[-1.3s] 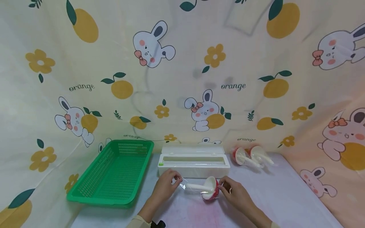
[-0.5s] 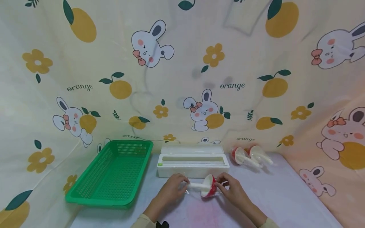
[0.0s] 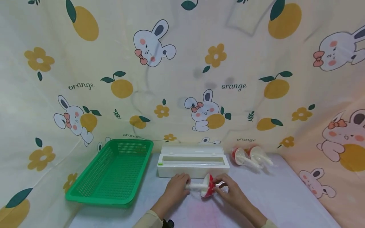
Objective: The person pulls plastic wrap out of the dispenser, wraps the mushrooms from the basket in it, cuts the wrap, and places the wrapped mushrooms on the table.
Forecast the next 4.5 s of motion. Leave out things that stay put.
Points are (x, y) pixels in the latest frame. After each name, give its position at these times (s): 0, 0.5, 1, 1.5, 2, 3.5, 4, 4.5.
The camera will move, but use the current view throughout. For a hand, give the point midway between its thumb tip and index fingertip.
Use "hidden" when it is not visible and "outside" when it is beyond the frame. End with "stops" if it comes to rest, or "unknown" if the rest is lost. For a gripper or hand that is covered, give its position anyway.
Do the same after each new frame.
red-capped toy mushroom: (204, 186) (204, 183) (204, 173) (204, 170) (204, 165) (206, 143) (206, 138) (206, 135)
clear plastic wrap sheet: (197, 185) (197, 182) (196, 173) (195, 171) (195, 165) (197, 149) (197, 146) (197, 143)
left hand: (193, 187) (191, 187) (191, 173) (193, 174) (191, 165) (191, 141) (192, 137) (191, 135)
right hand: (216, 185) (215, 182) (214, 175) (211, 171) (212, 165) (215, 142) (215, 138) (215, 135)

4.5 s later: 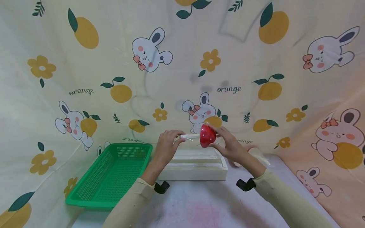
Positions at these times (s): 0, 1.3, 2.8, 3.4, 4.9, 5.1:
red-capped toy mushroom: (203, 136) (202, 164) (201, 163) (202, 158) (201, 145) (201, 144)
clear plastic wrap sheet: (194, 144) (194, 162) (193, 164) (193, 159) (193, 151) (193, 150)
left hand: (189, 137) (188, 158) (188, 165) (187, 159) (186, 146) (186, 145)
right hand: (212, 136) (210, 159) (209, 163) (208, 158) (210, 145) (210, 144)

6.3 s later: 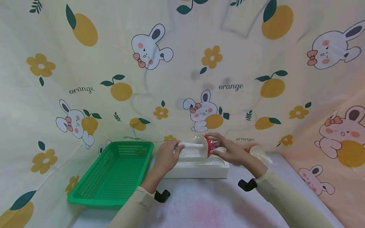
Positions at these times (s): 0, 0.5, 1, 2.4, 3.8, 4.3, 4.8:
red-capped toy mushroom: (203, 146) (203, 156) (202, 163) (200, 177) (193, 180) stops
clear plastic wrap sheet: (195, 149) (195, 158) (194, 166) (194, 176) (186, 177) stops
left hand: (186, 145) (186, 156) (188, 171) (188, 185) (169, 162) stops
right hand: (211, 144) (210, 156) (209, 168) (210, 185) (203, 163) (190, 158) (179, 158)

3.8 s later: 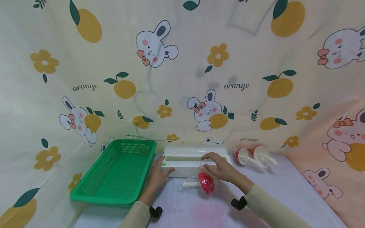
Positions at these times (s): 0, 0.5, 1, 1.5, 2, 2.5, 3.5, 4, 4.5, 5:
green slide cutter tab: (164, 163) (164, 163) (164, 163) (164, 163) (164, 163) (163, 164) (169, 165) (174, 164) (195, 165) (213, 165)
right hand: (206, 163) (194, 157) (182, 158) (176, 159) (171, 163) (168, 165) (174, 165) (180, 165) (201, 166) (217, 166)

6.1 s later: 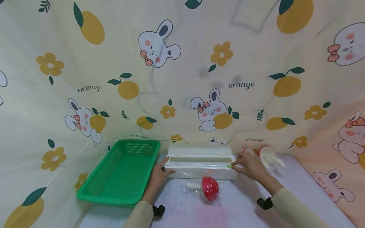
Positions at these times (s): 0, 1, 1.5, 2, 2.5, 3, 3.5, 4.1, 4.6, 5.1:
clear plastic wrap sheet: (200, 181) (200, 181) (201, 181) (203, 186) (202, 191) (204, 191) (204, 190) (203, 190) stops
left hand: (175, 163) (175, 163) (179, 169) (182, 177) (186, 190) (193, 191) (200, 190) (198, 188) (195, 183) (198, 185)
right hand: (235, 167) (237, 166) (230, 169) (233, 178) (229, 195) (223, 189) (218, 186) stops

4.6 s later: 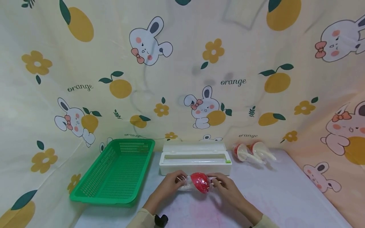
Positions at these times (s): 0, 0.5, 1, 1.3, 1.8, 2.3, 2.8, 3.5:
left hand: (190, 180) (193, 182) (194, 189) (194, 187) (190, 183) (195, 188) (195, 189) (190, 181)

